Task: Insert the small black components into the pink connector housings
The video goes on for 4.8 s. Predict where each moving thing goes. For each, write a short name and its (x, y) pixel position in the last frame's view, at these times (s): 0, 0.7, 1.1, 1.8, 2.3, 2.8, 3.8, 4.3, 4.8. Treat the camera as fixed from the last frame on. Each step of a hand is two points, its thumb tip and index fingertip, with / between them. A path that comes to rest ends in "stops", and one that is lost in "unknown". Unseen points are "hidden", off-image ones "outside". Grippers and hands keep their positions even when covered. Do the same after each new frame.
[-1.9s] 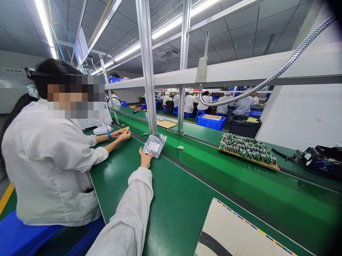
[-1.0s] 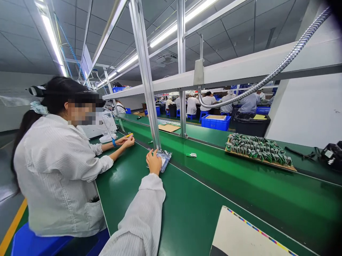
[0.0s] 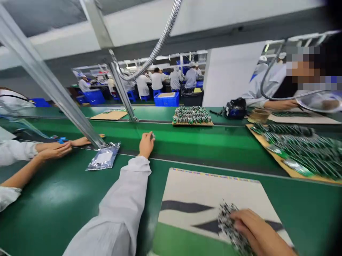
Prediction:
green circuit board with silver module: (153, 136) outside outside outside outside outside outside outside outside
left hand: (157, 138)/(155, 134) (231, 232)/(217, 213) (240, 248)/(232, 224) outside outside outside outside outside outside
right hand: (236, 223)/(229, 223) (251, 216)/(248, 211) (254, 233)/(252, 235) outside outside outside outside outside outside

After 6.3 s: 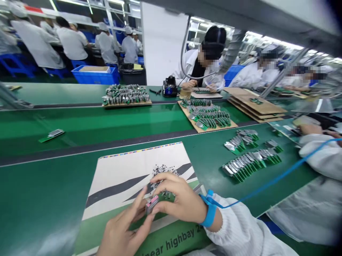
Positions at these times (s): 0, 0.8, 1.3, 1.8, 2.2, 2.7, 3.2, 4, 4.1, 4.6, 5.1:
green circuit board with silver module: (152, 204) (224, 145) (226, 151) (226, 151) (226, 151) (226, 151) hidden hidden hidden hidden hidden
green circuit board with silver module: (52, 135) (52, 135) (52, 135) (74, 134) (82, 131) outside outside outside outside outside outside
left hand: (151, 212)/(152, 186) (146, 202)/(149, 181) (90, 149)/(92, 143) (107, 129)/(104, 125) (106, 129)/(105, 126) (139, 225)/(144, 204) outside outside outside outside outside
right hand: (150, 216)/(154, 200) (221, 141)/(224, 138) (177, 194)/(177, 197) (160, 209)/(161, 215) (166, 201)/(163, 213) (179, 205)/(169, 215) (177, 252)/outside outside outside (174, 255)/outside (174, 248)/outside

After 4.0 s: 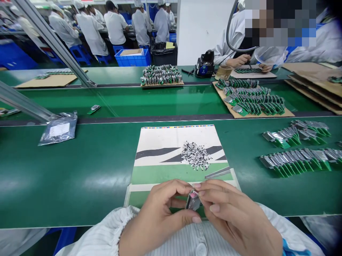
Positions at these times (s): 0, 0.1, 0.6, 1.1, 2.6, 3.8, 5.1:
green circuit board with silver module: (193, 201) (193, 201) (193, 202) (191, 199) (176, 198) (192, 172) (250, 142)
green circuit board with silver module: (94, 110) (94, 110) (94, 110) (94, 110) (94, 110) (94, 110) (162, 155)
left hand: (200, 220)/(199, 203) (200, 221)/(198, 203) (200, 223)/(197, 204) (201, 221)/(198, 203) (192, 214)/(183, 198) (188, 176)/(181, 155) (171, 154)/(164, 149)
right hand: (210, 207)/(201, 217) (211, 209)/(203, 218) (209, 196)/(212, 209) (208, 193)/(208, 205) (191, 193)/(198, 196) (198, 171)/(193, 169) (182, 160)/(181, 166)

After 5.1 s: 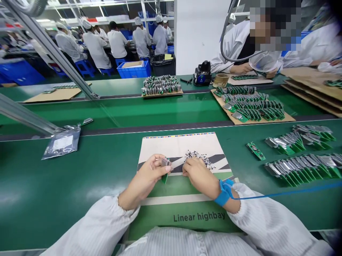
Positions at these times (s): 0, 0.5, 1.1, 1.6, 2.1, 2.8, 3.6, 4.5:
green circuit board with silver module: (165, 169) (176, 193) (180, 204) (179, 201) (180, 201) (182, 201) (185, 204) (185, 200)
left hand: (173, 166)/(166, 160) (184, 187)/(186, 175) (195, 216)/(195, 199) (196, 217)/(197, 202) (196, 216)/(195, 202) (196, 220)/(197, 204) stops
right hand: (185, 170)/(185, 177) (197, 176)/(192, 171) (202, 195)/(194, 200) (203, 200)/(191, 201) (202, 204)/(191, 204) (205, 206)/(192, 204) (203, 198)/(199, 201) (205, 202)/(209, 195)

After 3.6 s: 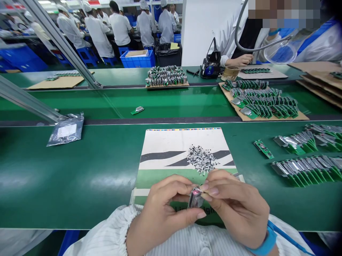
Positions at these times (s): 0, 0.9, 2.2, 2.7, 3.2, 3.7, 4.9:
green circuit board with silver module: (196, 199) (196, 197) (203, 189) (212, 184) (249, 144) (252, 151) (252, 151)
green circuit board with silver module: (137, 110) (137, 110) (137, 110) (137, 110) (185, 105) (183, 106) (195, 187)
left hand: (200, 215)/(202, 198) (202, 214)/(201, 198) (203, 201)/(204, 193) (214, 201)/(206, 185) (186, 109)/(186, 103) (185, 110)/(185, 104) (197, 194)/(193, 182)
right hand: (209, 192)/(207, 196) (211, 197)/(220, 191) (215, 186)/(216, 194) (216, 187)/(214, 185) (248, 145)/(246, 143) (211, 168)/(210, 172) (219, 166)/(215, 170)

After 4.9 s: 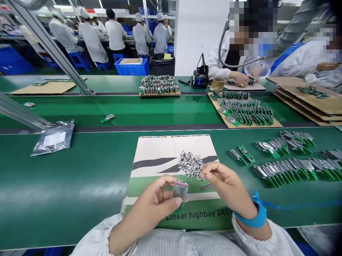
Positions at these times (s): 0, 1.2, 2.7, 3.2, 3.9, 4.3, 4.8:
green circuit board with silver module: (180, 192) (179, 179) (182, 176) (228, 150) (229, 162) stops
green circuit board with silver module: (108, 118) (108, 118) (108, 118) (108, 118) (164, 146) (158, 168) (161, 167)
left hand: (184, 199)/(182, 187) (190, 201)/(182, 190) (183, 191)/(187, 182) (172, 122)/(170, 118) (167, 152)/(166, 143) (161, 175)/(162, 166) (164, 176)/(165, 167)
right hand: (205, 172)/(202, 175) (192, 185)/(185, 181) (192, 178)/(196, 167) (221, 152)/(222, 149) (192, 175)/(192, 178) (192, 175)/(192, 177) (195, 173)/(195, 177)

